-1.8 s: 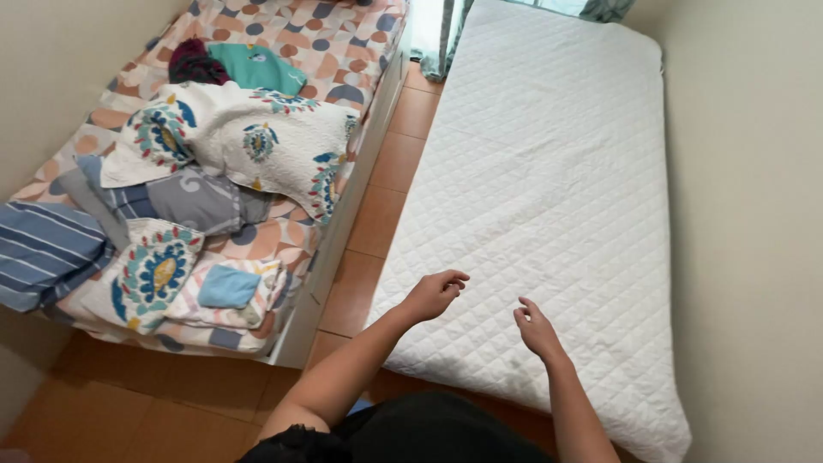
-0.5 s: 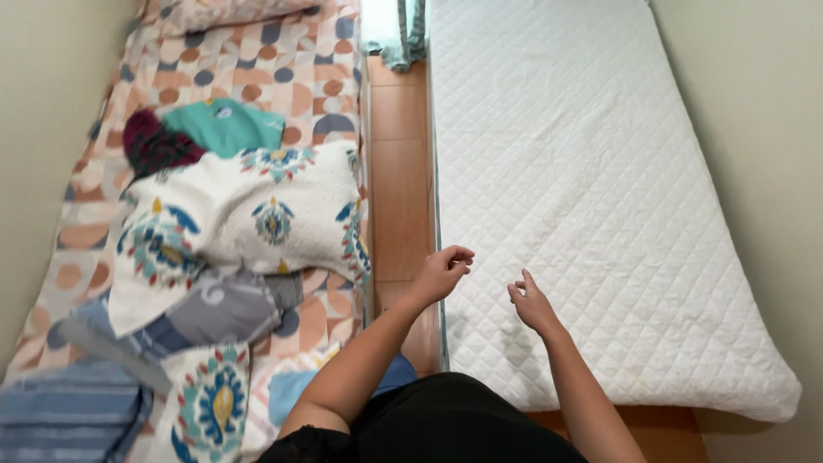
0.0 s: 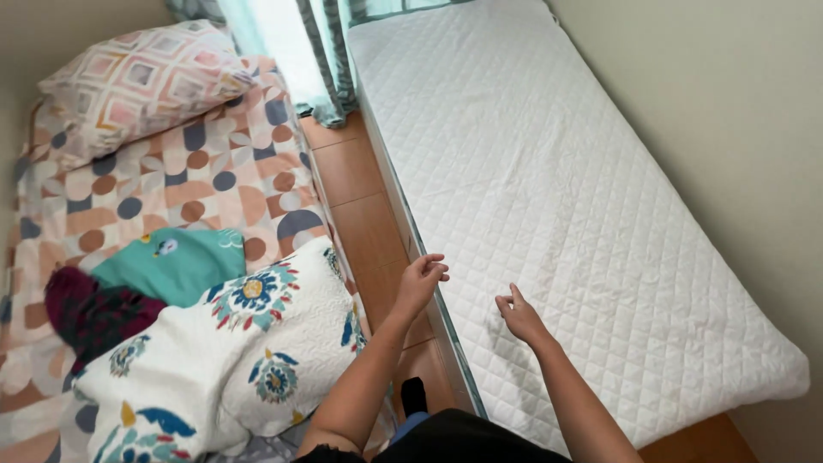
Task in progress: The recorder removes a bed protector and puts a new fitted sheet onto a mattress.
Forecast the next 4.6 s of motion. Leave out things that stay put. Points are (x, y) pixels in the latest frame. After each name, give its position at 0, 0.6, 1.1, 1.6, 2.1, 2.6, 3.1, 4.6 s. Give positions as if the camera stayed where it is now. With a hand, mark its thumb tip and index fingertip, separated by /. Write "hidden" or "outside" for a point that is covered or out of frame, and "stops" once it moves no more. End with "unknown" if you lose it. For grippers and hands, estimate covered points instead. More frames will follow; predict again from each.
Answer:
white quilted mattress protector: (527, 193) (527, 193) (527, 193) (527, 193) (527, 193) (527, 193) (527, 193) (509, 105)
left hand: (442, 267)/(444, 261) (441, 221)/(444, 216) (439, 152)/(436, 146) (408, 98)/(409, 96) (371, 46)/(373, 46) outside outside (404, 65)/(404, 69)
right hand: (497, 297)/(514, 284) (487, 253)/(509, 245) (493, 173)/(509, 170) (458, 132)/(478, 134) (425, 88)/(446, 88) (414, 43)/(435, 49) (418, 16)/(436, 30) (421, 41)/(434, 57)

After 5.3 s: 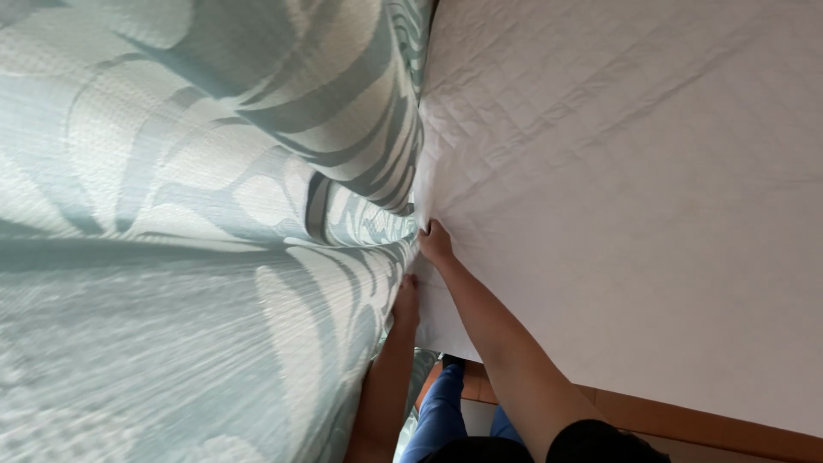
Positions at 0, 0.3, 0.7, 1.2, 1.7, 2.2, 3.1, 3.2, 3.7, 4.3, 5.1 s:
white quilted mattress protector: (643, 206) (623, 197) (589, 201) (589, 201) (589, 201) (704, 105) (745, 18) outside outside outside outside
left hand: (405, 274)/(412, 272) (419, 269)/(405, 258) (386, 238)/(365, 226) (354, 193)/(312, 183) (399, 62)/(340, 54) (490, 13)/outside outside outside outside outside outside
right hand: (418, 229)/(424, 221) (410, 228)/(409, 220) (450, 214)/(450, 210) (438, 205)/(431, 222) (489, 148)/(469, 180) outside outside outside outside outside outside

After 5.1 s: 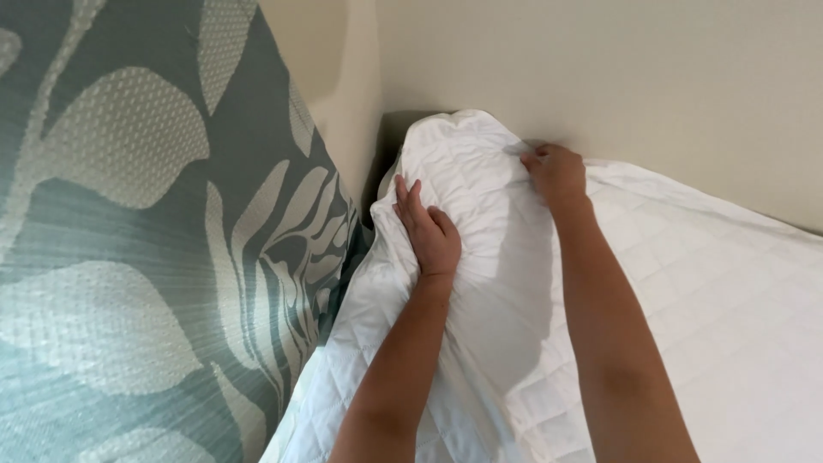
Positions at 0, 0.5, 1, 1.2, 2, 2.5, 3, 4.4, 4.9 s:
white quilted mattress protector: (669, 334) (616, 339) (607, 352) (608, 363) outside outside outside outside (729, 434)
left hand: (432, 210)/(417, 179) (448, 213)/(442, 182) (450, 208)/(429, 180) (442, 208)/(430, 179) (375, 391)/(349, 355) outside outside outside outside
right hand: (524, 155)/(537, 154) (438, 156)/(441, 135) (435, 181)/(431, 157) (454, 287)/(459, 261) (371, 421)/(400, 374) outside outside outside outside

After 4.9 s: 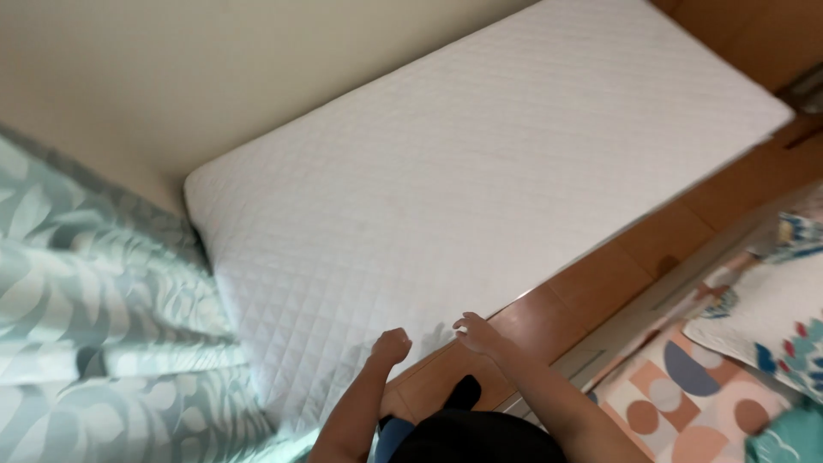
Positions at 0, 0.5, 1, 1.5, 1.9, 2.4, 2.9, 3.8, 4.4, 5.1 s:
left hand: (409, 340)/(405, 339) (528, 280)/(528, 272) (672, 254)/(678, 243) (795, 235)/(801, 233) outside outside outside outside outside outside
right hand: (457, 333)/(455, 326) (569, 295)/(564, 287) (689, 290)/(683, 283) (806, 283)/(794, 276) outside outside outside outside outside outside

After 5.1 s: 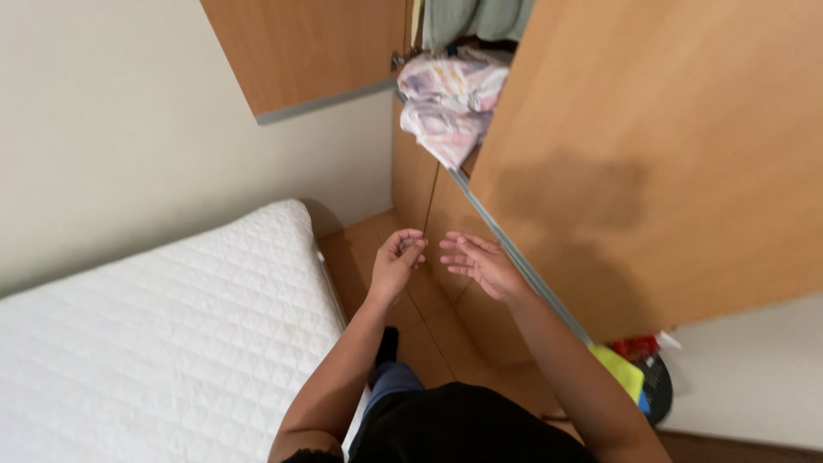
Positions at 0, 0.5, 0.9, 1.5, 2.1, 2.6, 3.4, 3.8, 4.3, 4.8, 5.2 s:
pink diamond-patterned fitted sheet: (453, 84) (453, 84) (453, 84) (469, 128) (361, 191) (255, 213) (332, 181) (334, 167) (205, 196) (81, 328) (42, 399)
left hand: (419, 242)/(421, 235) (415, 139)/(417, 135) (427, 94)/(428, 91) (419, 111)/(407, 83) (302, 218)/(310, 202) (199, 274)/(186, 245) (285, 213)/(297, 208) (266, 189)/(282, 186) (128, 238)/(150, 234) outside/(2, 383) outside
right hand: (464, 239)/(449, 235) (456, 140)/(451, 141) (474, 109)/(470, 120) (467, 119)/(455, 134) (366, 172)/(359, 165) (252, 214)/(242, 204) (322, 164)/(323, 148) (342, 142)/(336, 133) (225, 141)/(211, 143) (112, 250)/(99, 260) (45, 317)/(33, 338)

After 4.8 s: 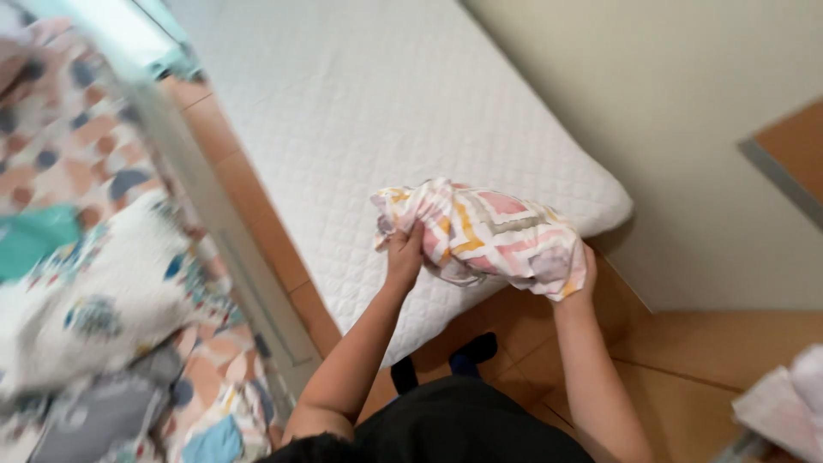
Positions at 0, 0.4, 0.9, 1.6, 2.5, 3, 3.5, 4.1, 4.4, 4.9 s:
pink diamond-patterned fitted sheet: (482, 238) (412, 244) (406, 207) (446, 212) (385, 226) (411, 253) (368, 265) (334, 197) (343, 181) (354, 170)
left hand: (421, 219)/(428, 212) (361, 222)/(369, 215) (393, 212)/(390, 185) (400, 164)/(403, 161) (332, 160)/(340, 163) (352, 202)/(354, 196) (334, 170)/(343, 160) (287, 99)/(311, 84) (306, 107)/(321, 94) (350, 113)/(362, 117)
right hand: (572, 237)/(555, 226) (490, 221)/(469, 219) (523, 174)/(470, 177) (500, 185)/(513, 158) (464, 214)/(453, 213) (513, 227)/(505, 219) (397, 252)/(400, 255) (340, 161)/(356, 162) (396, 119)/(402, 125) (395, 69)/(393, 73)

